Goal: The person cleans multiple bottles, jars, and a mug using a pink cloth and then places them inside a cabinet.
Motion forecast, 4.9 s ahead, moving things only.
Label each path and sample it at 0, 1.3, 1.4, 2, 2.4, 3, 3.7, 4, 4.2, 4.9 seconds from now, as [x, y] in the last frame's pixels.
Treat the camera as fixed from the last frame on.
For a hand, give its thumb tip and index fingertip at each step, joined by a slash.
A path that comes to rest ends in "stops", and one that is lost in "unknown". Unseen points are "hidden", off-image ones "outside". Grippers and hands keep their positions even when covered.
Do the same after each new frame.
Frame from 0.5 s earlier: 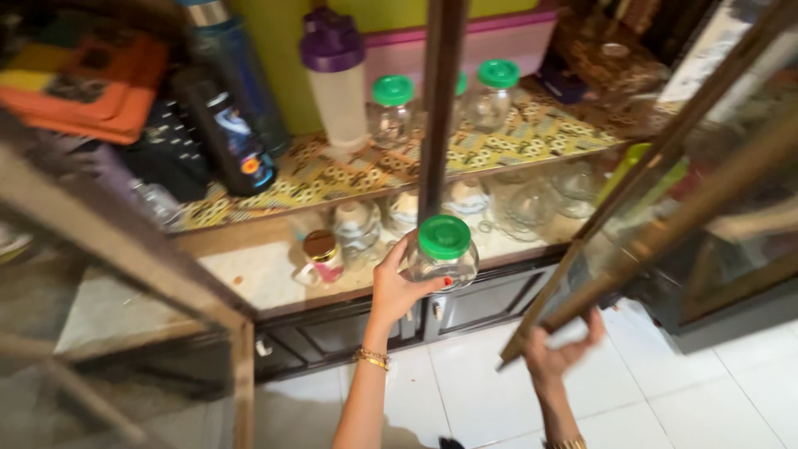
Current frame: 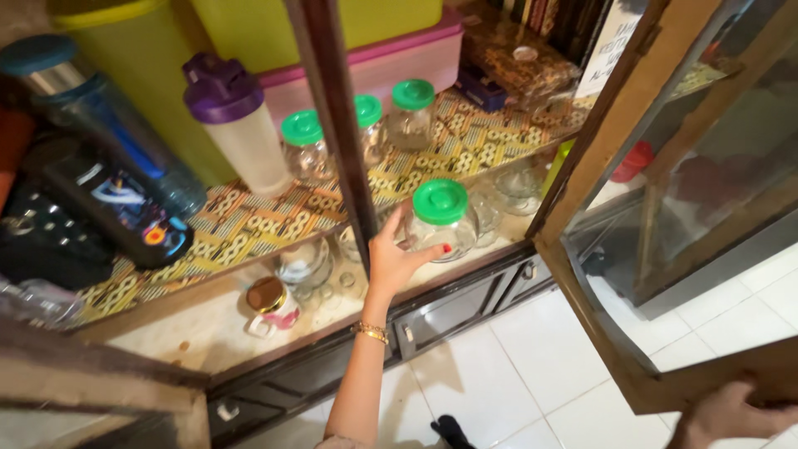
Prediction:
glass jar with green lid: [441, 222] [454, 87] [453, 87] [455, 89] [456, 88] [454, 89] [457, 85] [454, 87] [454, 88] [451, 96]
wood-framed glass cabinet door with white handle: [692, 212] [670, 105] stops
left hand: [444, 246]/[412, 200] [457, 119]/[430, 92] [445, 119]/[412, 97] [429, 126]/[384, 110] [421, 119]/[369, 132] [399, 129]/[360, 132] [426, 123]/[403, 104] [426, 126]/[402, 105] [428, 127]/[404, 107] [438, 209]/[417, 193]
right hand: [749, 388]/[790, 387] [476, 110]/[474, 75] [473, 113]/[475, 74] [467, 122]/[476, 74] [467, 119]/[479, 72] [467, 120]/[479, 73] [466, 116]/[481, 67] [463, 117]/[479, 68] [462, 118]/[480, 69] [458, 125]/[473, 78]

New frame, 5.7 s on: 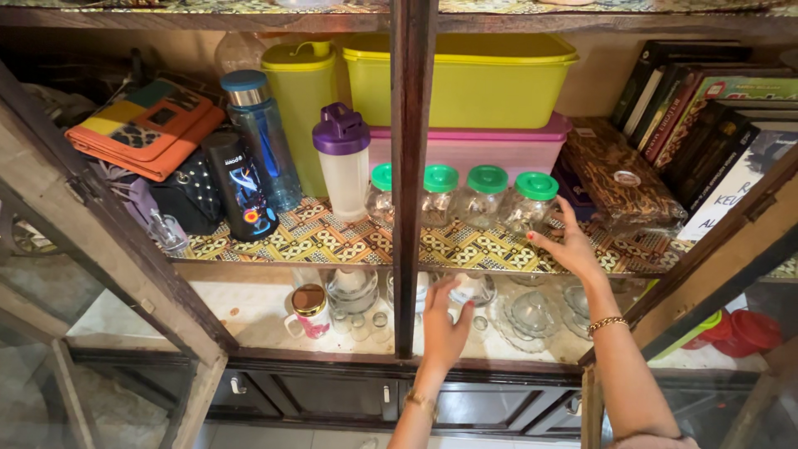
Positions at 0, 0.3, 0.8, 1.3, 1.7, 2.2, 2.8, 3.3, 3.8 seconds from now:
wood-framed glass cabinet door with white handle: [741, 312] [741, 312] [741, 312] [741, 312] [741, 312] [741, 312] [702, 317] [610, 239] [573, 196]
left hand: [472, 300]/[461, 278] [473, 243]/[460, 205] [444, 225]/[415, 207] [462, 281]/[445, 247] [461, 320]/[448, 291] [451, 366]/[438, 336] [423, 382]/[410, 352] [443, 396]/[444, 370] [414, 297]/[410, 282]
right hand: [528, 235]/[559, 194] [527, 238]/[559, 194] [524, 237]/[556, 193] [524, 281]/[552, 255] [533, 329]/[563, 305] [491, 380]/[514, 355] outside [447, 389]/[472, 355] [416, 309]/[419, 283]

